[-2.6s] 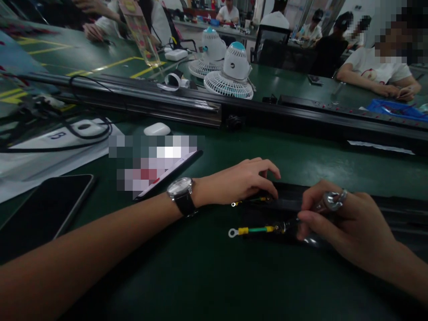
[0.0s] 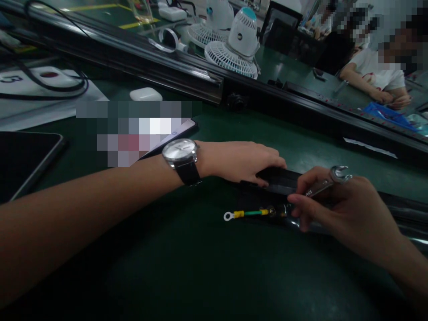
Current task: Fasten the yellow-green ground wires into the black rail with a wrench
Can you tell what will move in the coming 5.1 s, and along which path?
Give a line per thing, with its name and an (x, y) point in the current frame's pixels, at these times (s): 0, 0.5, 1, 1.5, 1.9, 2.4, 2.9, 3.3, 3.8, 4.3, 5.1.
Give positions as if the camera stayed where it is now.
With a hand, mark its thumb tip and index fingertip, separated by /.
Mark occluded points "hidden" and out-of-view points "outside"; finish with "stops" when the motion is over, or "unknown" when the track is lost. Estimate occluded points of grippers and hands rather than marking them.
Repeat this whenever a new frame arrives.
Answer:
silver open-end wrench: (317, 190) (313, 200) (310, 202) (306, 198) (303, 197) (301, 199) (305, 202) (313, 209) (318, 198) (317, 215) (314, 213)
right hand: (287, 199)/(296, 199) (281, 206)/(291, 209) (283, 204)/(290, 210) (284, 202)/(287, 210) (287, 203)/(286, 211) (287, 209)/(279, 208) (290, 209)/(281, 209) (298, 220)/(288, 221) (300, 207)/(295, 201) (302, 225)/(289, 219) (304, 222)/(285, 214)

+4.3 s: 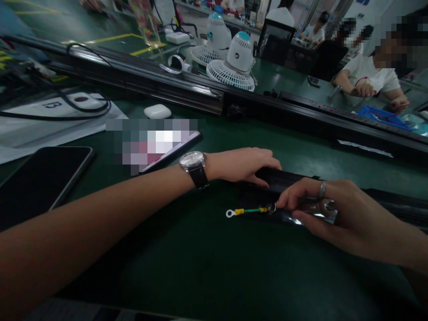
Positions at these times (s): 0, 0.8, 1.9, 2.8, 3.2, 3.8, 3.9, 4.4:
silver open-end wrench: (306, 207) (305, 206) (305, 208) (305, 189) (302, 190) (309, 198) (309, 198) (303, 202)
left hand: (267, 187)/(280, 178) (266, 186)/(280, 177) (265, 186)/(280, 179) (265, 187)/(280, 176) (266, 186)/(284, 172) (263, 182)/(267, 185) stops
right hand: (295, 217)/(283, 212) (297, 215)/(280, 208) (302, 217)/(284, 204) (298, 195)/(296, 195) (290, 198)/(286, 200) (293, 200)/(289, 203) (291, 201)/(288, 204) (286, 206)/(282, 208)

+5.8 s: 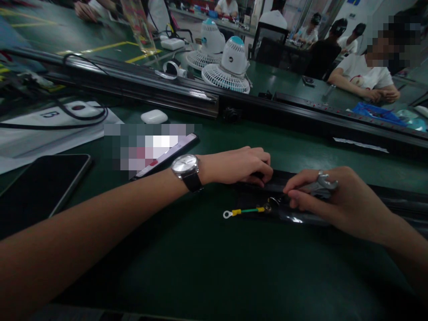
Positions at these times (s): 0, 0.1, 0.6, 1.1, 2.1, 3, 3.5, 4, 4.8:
silver open-end wrench: (308, 189) (305, 191) (297, 195) (297, 201) (300, 203) (303, 187) (298, 198) (296, 201) (300, 199)
right hand: (289, 196)/(284, 198) (288, 197)/(285, 198) (283, 201)/(281, 202) (281, 203)/(280, 207) (287, 210)/(279, 215) (289, 191)/(287, 196) (282, 199)/(285, 203) (281, 201)/(283, 206) (284, 208)/(282, 211)

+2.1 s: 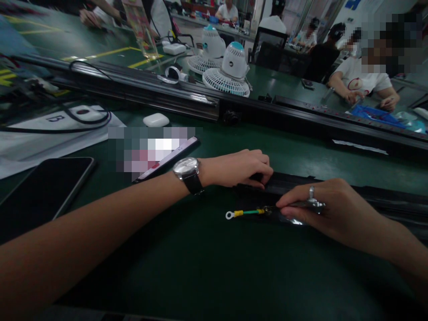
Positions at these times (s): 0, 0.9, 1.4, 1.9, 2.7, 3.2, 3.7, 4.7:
silver open-end wrench: (300, 205) (302, 189) (298, 200) (296, 203) (300, 201) (306, 199) (304, 197) (302, 202)
right hand: (287, 212)/(279, 217) (289, 193)/(287, 198) (282, 201)/(284, 205) (281, 203)/(283, 208) (284, 210)/(282, 213) (287, 209)/(285, 212) (289, 198)/(284, 198) (284, 205)/(284, 208)

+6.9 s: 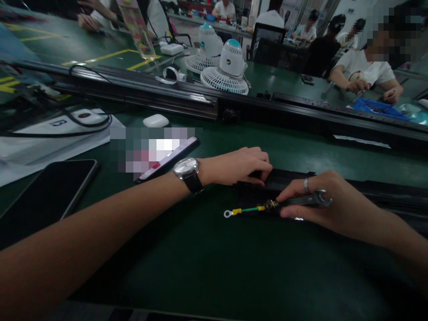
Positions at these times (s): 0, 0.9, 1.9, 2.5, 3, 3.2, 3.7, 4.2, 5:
silver open-end wrench: (302, 200) (305, 200) (299, 190) (299, 195) (297, 197) (298, 197) (301, 195) (299, 196) (294, 189)
left hand: (262, 185)/(261, 183) (263, 185)/(262, 183) (263, 185)/(263, 184) (263, 184)/(262, 183) (263, 185)/(262, 183) (263, 183)/(265, 183) (270, 200)/(277, 206) (273, 201)/(278, 204) (274, 210)/(270, 209)
right hand: (282, 217)/(277, 208) (289, 213)/(279, 210) (287, 207)/(285, 203) (283, 210)/(278, 206) (282, 210)/(277, 209) (282, 207)/(277, 207) (282, 213)/(278, 210) (285, 211)/(273, 210) (285, 203)/(276, 213)

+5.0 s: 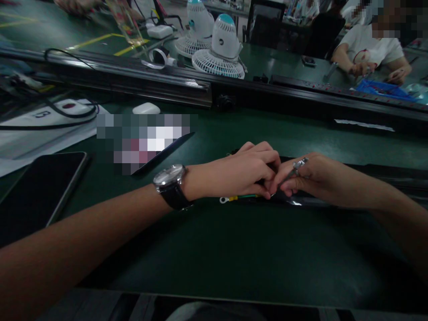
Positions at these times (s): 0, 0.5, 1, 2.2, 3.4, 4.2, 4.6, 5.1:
silver open-end wrench: (290, 175) (305, 163) (297, 177) (301, 183) (288, 170) (297, 164) (304, 159) (302, 164)
left hand: (270, 197)/(266, 196) (259, 197)/(265, 193) (248, 191)/(253, 193) (248, 190)/(252, 193) (248, 189)/(253, 193) (246, 190)/(252, 192) (247, 191)/(262, 191) (239, 193)/(248, 186)
right hand: (280, 189)/(272, 200) (286, 180)/(283, 182) (279, 190)/(274, 191) (285, 197)/(273, 199) (280, 183)/(273, 183) (287, 172)/(287, 176) (290, 165)/(289, 171) (288, 169)/(286, 174)

